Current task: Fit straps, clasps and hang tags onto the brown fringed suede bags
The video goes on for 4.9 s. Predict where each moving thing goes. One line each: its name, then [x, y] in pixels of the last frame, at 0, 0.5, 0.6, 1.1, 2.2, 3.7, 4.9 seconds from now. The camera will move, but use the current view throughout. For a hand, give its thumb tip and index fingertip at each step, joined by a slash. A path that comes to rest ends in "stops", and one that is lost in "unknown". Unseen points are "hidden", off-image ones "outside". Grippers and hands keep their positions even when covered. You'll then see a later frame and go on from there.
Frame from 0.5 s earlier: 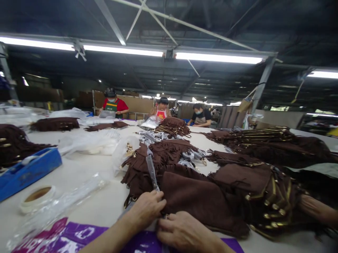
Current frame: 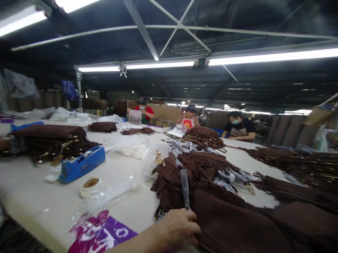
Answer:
brown fringed suede bag: [232, 226] [215, 200] [215, 200] [215, 200] [215, 200] [240, 235] [228, 226]
left hand: [194, 238]/[192, 230] [126, 194]/[128, 182] [126, 191]/[129, 189] [123, 190]/[128, 191] [244, 224]/[238, 240] [253, 228]/[252, 231] [211, 197]/[210, 199]

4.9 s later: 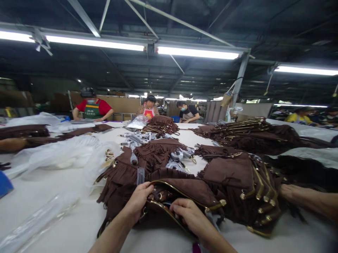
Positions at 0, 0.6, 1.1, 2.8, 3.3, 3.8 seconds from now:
coiled plastic-wrapped strap with gold clasps: [177, 161] [177, 161] [177, 161] [177, 161] [179, 162] [120, 170]

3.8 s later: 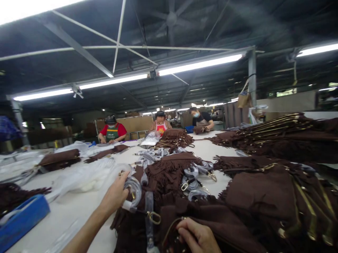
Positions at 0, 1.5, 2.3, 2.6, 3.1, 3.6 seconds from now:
brown fringed suede bag: [201, 226] [209, 235] [209, 238] [208, 236] [206, 237] [203, 234]
coiled plastic-wrapped strap with gold clasps: [131, 191] outside outside outside outside outside
left hand: [125, 189]/[130, 172] [163, 225]/[169, 212] [176, 214]/[174, 231] [182, 229]/[177, 229] [182, 227]/[177, 231] [185, 227]/[181, 237]
right hand: [179, 228]/[178, 239] [176, 232]/[180, 241] [187, 233]/[185, 217] [184, 225]/[183, 224] [184, 224]/[185, 228] [181, 227]/[185, 231]

